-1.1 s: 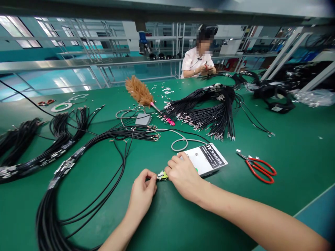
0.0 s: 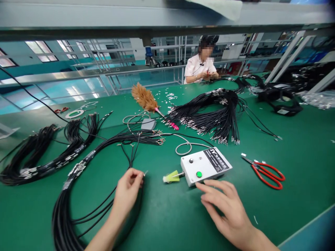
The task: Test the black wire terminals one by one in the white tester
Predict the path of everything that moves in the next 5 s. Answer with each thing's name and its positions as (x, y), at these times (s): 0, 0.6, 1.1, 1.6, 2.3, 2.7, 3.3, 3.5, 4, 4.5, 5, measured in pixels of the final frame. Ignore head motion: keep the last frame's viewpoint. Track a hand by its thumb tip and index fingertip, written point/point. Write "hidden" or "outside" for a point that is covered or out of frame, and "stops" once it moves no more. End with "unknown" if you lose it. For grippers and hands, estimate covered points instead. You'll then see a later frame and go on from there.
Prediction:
red-handled scissors: (264, 172) (264, 172) (264, 172) (264, 172) (264, 172) (264, 172) (264, 172) (264, 172) (263, 175) (233, 186) (179, 205)
black cable with stripped end: hidden hidden hidden (176, 207) (172, 207) (178, 212) (179, 216) (178, 211) (167, 204) (165, 206) (149, 209)
left hand: (144, 171)/(140, 175) (135, 205)/(135, 200) unknown
right hand: (207, 198)/(201, 201) (203, 218)/(196, 221) (201, 216)/(195, 219) unknown

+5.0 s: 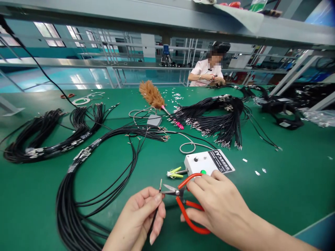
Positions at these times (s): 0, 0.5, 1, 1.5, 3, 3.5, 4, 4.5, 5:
red-handled scissors: (186, 197) (186, 196) (186, 196) (184, 193) hidden (268, 179) stops
black cable with stripped end: (159, 197) (161, 194) (163, 194) (158, 193) (163, 194) (177, 201) (179, 204) (179, 203) (173, 201)
left hand: (166, 191)/(162, 204) (168, 191)/(164, 203) (171, 192)/(165, 204) (166, 191)/(162, 200) (170, 191)/(169, 202) unknown
right hand: (186, 211)/(193, 198) (189, 198)/(196, 197) (191, 198)/(197, 202) (179, 204)/(192, 192) unknown

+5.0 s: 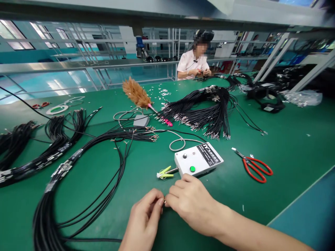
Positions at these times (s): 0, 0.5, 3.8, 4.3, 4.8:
black cable with stripped end: (162, 205) (151, 184) hidden hidden hidden
black cable with stripped end: hidden hidden (171, 213) (164, 206) (163, 203)
left hand: (167, 197)/(165, 209) (153, 180)/(152, 186) unknown
right hand: (166, 200)/(173, 207) (168, 173)/(170, 172) (185, 210)/(180, 208) (176, 199)/(172, 198) (183, 207)/(173, 198)

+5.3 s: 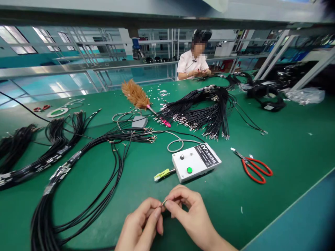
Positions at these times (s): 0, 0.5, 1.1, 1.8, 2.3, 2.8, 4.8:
black cable with stripped end: (160, 207) (160, 207) (159, 209) (148, 182) (149, 180) (150, 180) (148, 166)
left hand: (164, 205)/(163, 220) (162, 202)/(161, 203) (161, 206)/(160, 216) (153, 177)/(150, 184) (155, 176)/(153, 182) (155, 176)/(153, 182) unknown
right hand: (165, 205)/(166, 206) (160, 205)/(166, 211) (159, 209)/(169, 213) (166, 171)/(169, 177) (168, 174)/(166, 172) (197, 183)/(193, 189) (175, 204)/(170, 199)

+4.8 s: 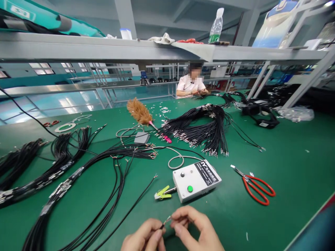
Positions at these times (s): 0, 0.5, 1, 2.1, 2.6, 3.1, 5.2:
black cable with stripped end: (162, 226) (161, 227) (163, 229) (149, 204) (150, 199) (151, 199) hidden
right hand: (177, 227)/(172, 221) (162, 220)/(166, 222) (160, 227)/(167, 232) (168, 191)/(168, 195) (166, 193)/(167, 192) (198, 203)/(196, 208) (184, 231)/(184, 230)

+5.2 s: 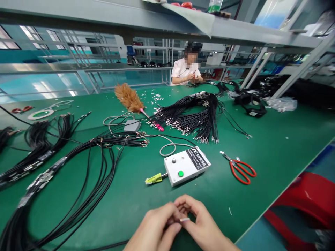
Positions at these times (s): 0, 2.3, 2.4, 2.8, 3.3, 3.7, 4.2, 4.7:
black cable with stripped end: (177, 221) (150, 216) (150, 216) (152, 214) (152, 214) (153, 211) (149, 209) (137, 196)
right hand: (173, 213)/(173, 211) (155, 209)/(158, 214) (156, 208)/(159, 212) (153, 215)/(156, 208) (152, 209)/(153, 214) (152, 211)/(155, 217) (156, 206)/(157, 205) (159, 182)/(155, 179)

